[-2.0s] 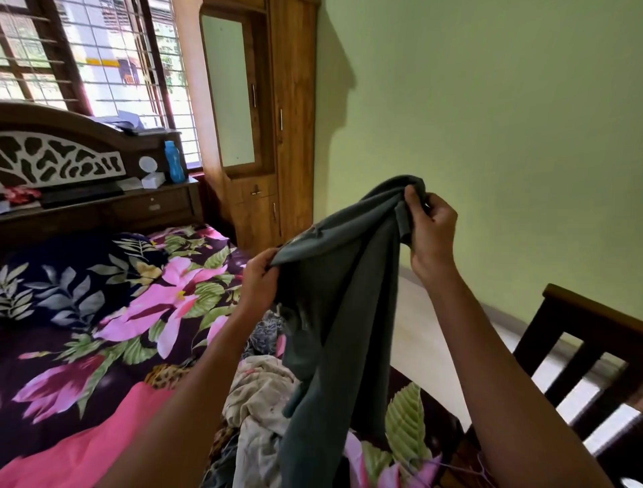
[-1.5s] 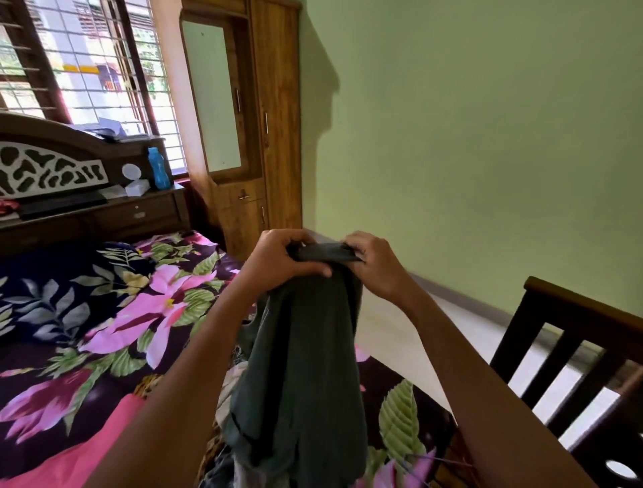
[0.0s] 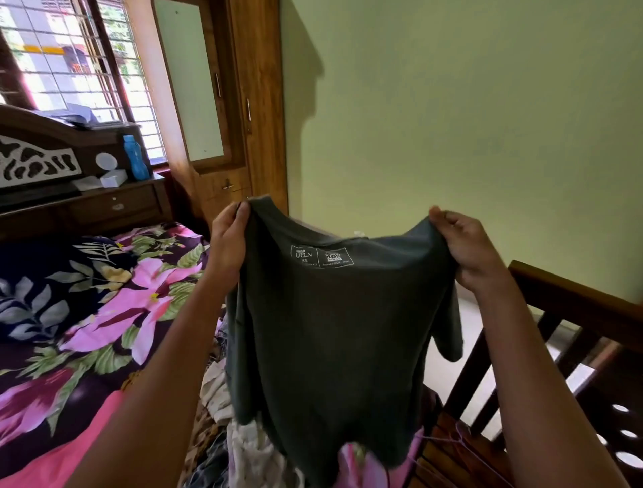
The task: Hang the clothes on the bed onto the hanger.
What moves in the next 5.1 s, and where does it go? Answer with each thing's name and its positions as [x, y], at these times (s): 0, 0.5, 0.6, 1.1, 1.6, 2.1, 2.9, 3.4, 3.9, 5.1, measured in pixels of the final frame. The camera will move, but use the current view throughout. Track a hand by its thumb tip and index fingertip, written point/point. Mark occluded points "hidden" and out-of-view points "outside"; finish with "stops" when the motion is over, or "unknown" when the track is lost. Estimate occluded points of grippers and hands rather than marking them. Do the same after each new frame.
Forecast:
dark green T-shirt: [337, 337] [331, 362] [339, 345] [360, 316] [402, 358] [407, 333] [375, 349] [400, 428] [428, 437] [423, 437]
purple wire hanger: [462, 443] [462, 443] [462, 443] [462, 443] [462, 443] [462, 443] [462, 443] [462, 443] [462, 443] [504, 401]
left hand: [246, 204]/[262, 208] [329, 210]/[339, 217] [345, 198]/[353, 204] [320, 294]/[322, 270] [341, 320]/[343, 285] [355, 333]/[351, 322] [342, 231]/[347, 237] [400, 357]/[395, 360] [425, 395]/[419, 402] [411, 398]/[406, 399]
right hand: [427, 204]/[424, 228] [345, 236]/[348, 231] [338, 243]/[346, 213] [389, 169]/[380, 184] [438, 200]/[426, 211] [474, 197]/[457, 198] [450, 262]/[435, 263] [467, 402]/[469, 398] [490, 485]/[486, 483] [474, 431]/[468, 428]

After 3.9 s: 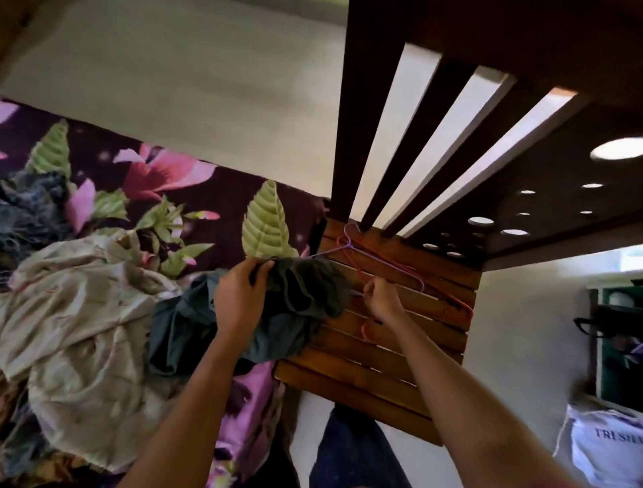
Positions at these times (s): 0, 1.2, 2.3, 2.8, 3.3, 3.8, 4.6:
dark green T-shirt: [276, 312] [270, 314] [219, 351] [224, 354] [217, 352] [223, 359] [187, 343]
purple wire hanger: [354, 252] [352, 260] [332, 297] [339, 302] [321, 295] [268, 256] [155, 219]
left hand: [267, 259]/[264, 265] [245, 273]/[242, 273] [166, 272]/[167, 267] [180, 271]/[181, 266] [166, 285]/[182, 259] [233, 234]/[249, 219] [100, 211]/[123, 174]
right hand: [369, 294]/[364, 296] [348, 258]/[343, 251] [320, 273]/[310, 270] [325, 275]/[315, 270] [316, 278]/[302, 265] [255, 230]/[275, 215] [313, 233]/[318, 256]

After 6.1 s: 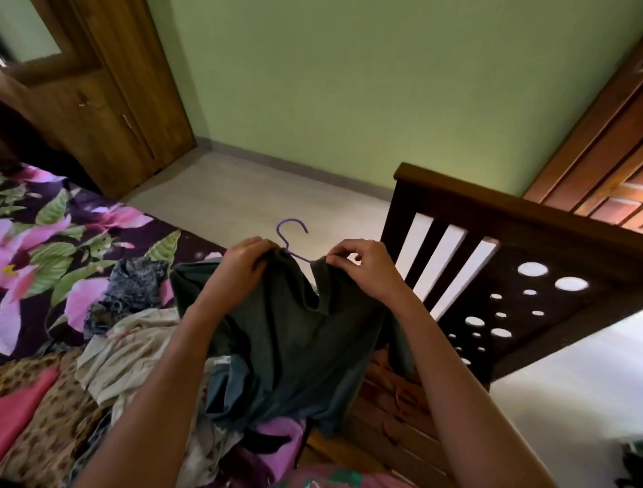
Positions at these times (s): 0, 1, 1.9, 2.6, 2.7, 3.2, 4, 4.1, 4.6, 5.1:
dark green T-shirt: [296, 342] [296, 267] [261, 466] hidden hidden hidden hidden outside outside outside
purple wire hanger: [289, 258] [266, 120] hidden hidden hidden hidden hidden hidden hidden hidden
left hand: [262, 259]/[276, 248] [162, 170]/[177, 156] unknown
right hand: [329, 259]/[326, 259] [332, 143]/[332, 146] unknown

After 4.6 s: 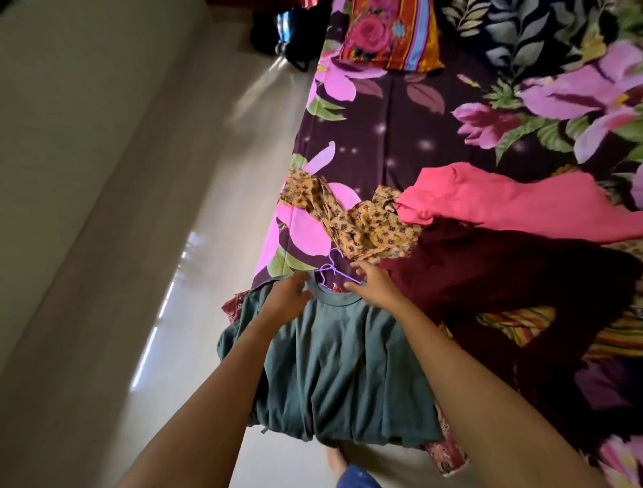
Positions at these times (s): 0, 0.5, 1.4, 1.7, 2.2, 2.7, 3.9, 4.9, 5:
dark green T-shirt: [337, 367] [406, 326] [406, 326] [406, 326] hidden hidden hidden hidden hidden
purple wire hanger: [333, 272] [359, 366] hidden hidden hidden hidden hidden hidden hidden
left hand: [311, 291]/[308, 277] [426, 363]/[418, 340] outside outside outside outside outside unknown
right hand: [343, 286]/[351, 268] [461, 391]/[464, 358] outside outside outside outside outside unknown

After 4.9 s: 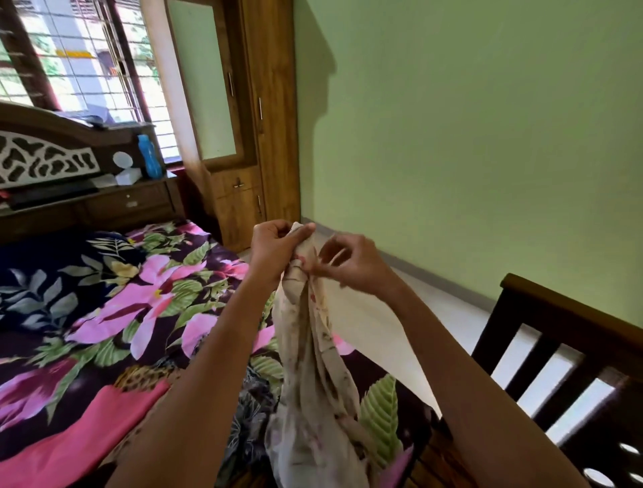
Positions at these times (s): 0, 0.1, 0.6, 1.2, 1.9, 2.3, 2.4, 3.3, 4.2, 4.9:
cream floral shirt: [311, 382] [313, 375] [323, 342] [320, 316] [369, 420] [374, 429] [375, 434] [379, 438] [359, 438] [359, 433]
red plastic hanger: outside outside outside outside outside outside outside outside [445, 448] [409, 399]
left hand: [314, 225]/[303, 239] [320, 227]/[307, 243] [263, 231]/[277, 225] [288, 253]/[285, 248] [370, 338]/[369, 340] [435, 415]/[434, 416] [443, 429]/[442, 430] [423, 462]/[418, 454] [364, 368]/[376, 357] [379, 353]/[391, 342]
right hand: [305, 268]/[320, 258] [297, 284]/[308, 276] [326, 266]/[337, 264] [411, 177]/[404, 173] [424, 356]/[422, 357] [482, 487]/outside outside outside [456, 430]/[454, 433] [417, 389]/[417, 398]

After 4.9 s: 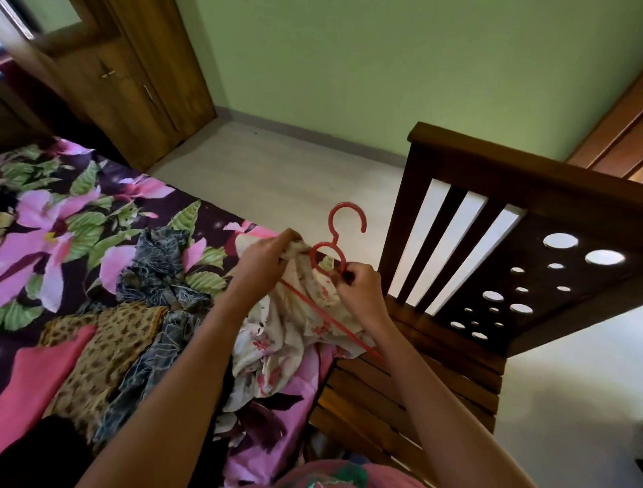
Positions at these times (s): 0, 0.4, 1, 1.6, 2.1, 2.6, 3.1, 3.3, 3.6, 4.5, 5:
cream floral shirt: [286, 322] [291, 260] [254, 275] [239, 281] [257, 262] [280, 266] [264, 276] [253, 262] [251, 234] [234, 228] [199, 278]
red plastic hanger: [327, 282] [325, 206] [255, 219] [237, 221] [234, 203] [258, 206] [256, 194] [227, 168] [207, 98] [228, 56] [155, 74]
left hand: [283, 247]/[297, 232] [273, 206]/[261, 179] [227, 190]/[239, 175] [210, 192]/[222, 187] [201, 185]/[207, 169] [232, 181]/[243, 160] [228, 186]/[238, 166] [205, 175]/[214, 153] [174, 99]/[177, 68] [123, 61]/[134, 58] [14, 86]/[33, 81]
right hand: [329, 272]/[331, 280] [333, 197]/[329, 198] [293, 191]/[267, 199] [231, 214]/[239, 213] [362, 179]/[348, 175] [352, 129]/[373, 147] [286, 140]/[281, 160] [278, 148]/[288, 162] [276, 96]/[257, 64] [282, 81]/[292, 20] [284, 69]/[292, 44]

